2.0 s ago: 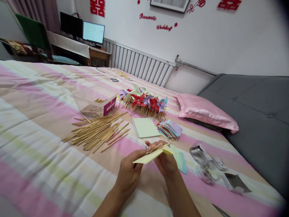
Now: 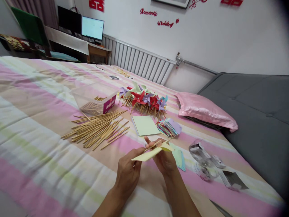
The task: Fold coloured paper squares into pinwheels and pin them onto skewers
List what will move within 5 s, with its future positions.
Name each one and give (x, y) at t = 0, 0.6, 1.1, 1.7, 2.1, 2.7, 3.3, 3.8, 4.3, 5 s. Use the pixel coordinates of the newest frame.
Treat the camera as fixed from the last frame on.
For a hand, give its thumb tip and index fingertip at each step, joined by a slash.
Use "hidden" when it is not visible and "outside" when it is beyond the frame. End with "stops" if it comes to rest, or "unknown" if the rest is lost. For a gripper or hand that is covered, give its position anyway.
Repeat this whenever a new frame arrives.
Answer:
left hand: (141, 156)/(148, 148) (141, 156)/(147, 149) (139, 157)/(146, 149) (138, 156)/(145, 150) (139, 156)/(146, 149) (139, 157)/(146, 151) (139, 157)/(146, 149) (138, 157)/(145, 149) (138, 159)/(144, 152) (138, 159)/(144, 155)

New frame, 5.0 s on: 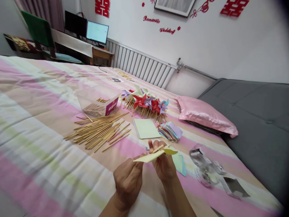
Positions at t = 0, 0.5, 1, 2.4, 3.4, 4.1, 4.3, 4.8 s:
yellow paper pinwheel: (155, 156) (154, 152) (152, 140) (150, 133) (158, 138) stops
wooden skewer: (153, 151) (148, 152) (144, 152) (143, 147) (150, 146) stops
left hand: (141, 162)/(147, 158) (141, 162)/(149, 158) (144, 156)/(147, 151) (143, 151)/(144, 155) (145, 155)/(146, 152) (146, 156)/(146, 160) (145, 155)/(145, 158) (143, 154)/(144, 157)
right hand: (160, 152)/(160, 150) (159, 148)/(159, 145) (153, 141)/(153, 134) (159, 142)/(158, 147) (164, 140)/(165, 133) (157, 141)/(159, 136) (155, 141)/(158, 136) (164, 137)/(164, 139)

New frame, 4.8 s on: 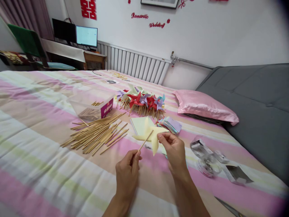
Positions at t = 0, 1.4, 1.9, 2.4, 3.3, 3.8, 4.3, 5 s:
yellow paper pinwheel: (151, 135) (154, 134) (154, 135) (154, 135) (130, 123) (139, 131) (151, 134) (149, 132)
wooden skewer: (144, 143) (149, 149) (149, 150) (149, 150) (125, 138) (132, 145) (143, 147) (143, 145)
left hand: (139, 153)/(141, 155) (148, 153)/(150, 161) (149, 154)/(151, 161) (149, 154)/(150, 162) (125, 148)/(125, 148) (127, 155)/(130, 159) (118, 202)/(123, 185) outside/(119, 212)
right hand: (158, 134)/(158, 136) (156, 135)/(154, 132) (154, 137)/(153, 132) (154, 136)/(153, 132) (149, 138)/(150, 137) (128, 152)/(125, 151) (138, 152)/(134, 155) (137, 151)/(139, 149)

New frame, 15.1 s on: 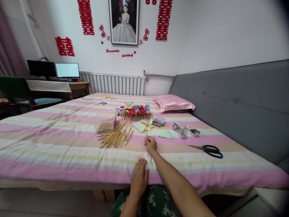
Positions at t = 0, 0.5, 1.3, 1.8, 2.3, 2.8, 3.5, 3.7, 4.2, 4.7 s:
yellow paper pinwheel: (148, 127) (148, 126) (148, 126) (148, 124) (139, 124) (139, 123) (143, 125) stops
wooden skewer: (147, 134) (147, 134) (147, 134) (146, 133) (140, 130) (140, 129) (144, 131) stops
small bunch of metal thumbtacks: hidden hidden hidden hidden (150, 134) (150, 134) (153, 131) (154, 130) (156, 127) hidden
left hand: (146, 169)/(148, 161) (146, 169)/(148, 161) (146, 169)/(147, 160) (142, 151)/(143, 149) unknown
right hand: (146, 138)/(147, 136) (145, 139)/(146, 138) (145, 138)/(146, 137) (144, 135)/(143, 138) (141, 136)/(138, 138) (149, 135)/(148, 131) (151, 134)/(150, 134) (152, 129)/(151, 128) (155, 123)/(155, 124) (154, 139)/(155, 137)

